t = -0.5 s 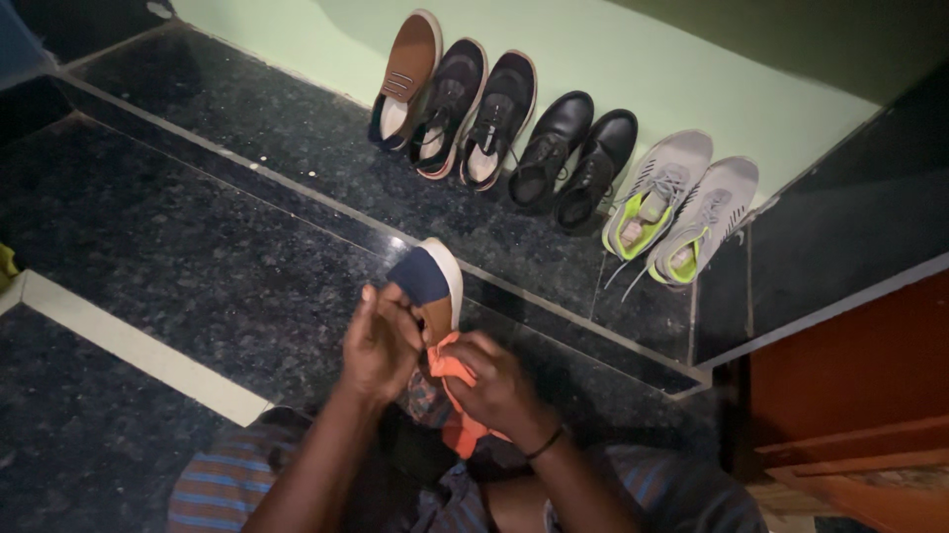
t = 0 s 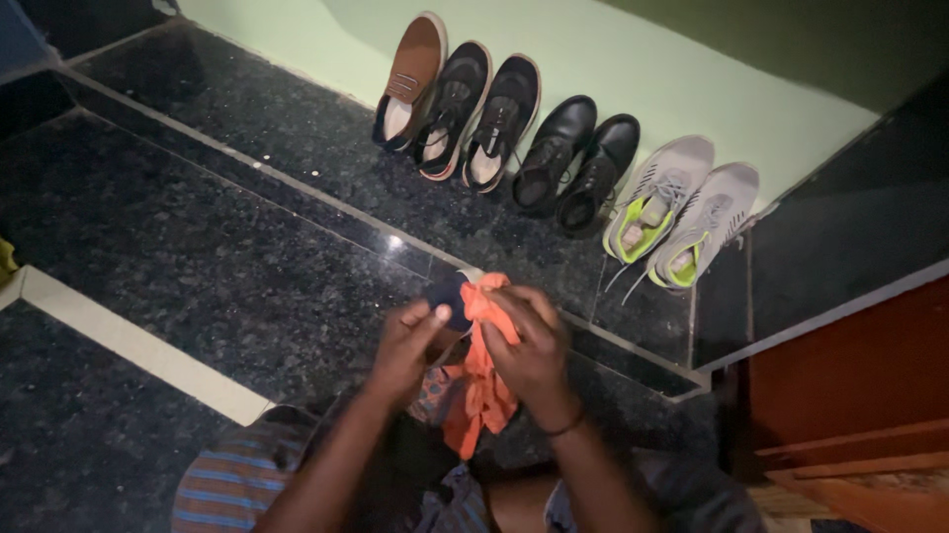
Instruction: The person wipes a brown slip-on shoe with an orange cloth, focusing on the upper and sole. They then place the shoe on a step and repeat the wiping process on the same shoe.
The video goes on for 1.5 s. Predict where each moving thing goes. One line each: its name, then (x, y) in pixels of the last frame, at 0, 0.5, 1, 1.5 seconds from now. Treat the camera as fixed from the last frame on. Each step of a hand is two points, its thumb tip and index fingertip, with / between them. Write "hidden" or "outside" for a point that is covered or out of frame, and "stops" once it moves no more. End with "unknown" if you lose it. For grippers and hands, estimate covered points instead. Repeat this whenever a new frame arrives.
brown slip-on shoe with navy heel: (449, 314) (430, 315) (391, 277) (454, 323)
orange cloth: (480, 363) (465, 352) (460, 388) (468, 402)
left hand: (440, 312)/(456, 315) (413, 288)/(431, 315) (310, 261)/(361, 241) (396, 310)/(411, 323)
right hand: (488, 319)/(491, 290) (452, 308)/(444, 280) (449, 353)/(443, 338) (488, 316)/(476, 305)

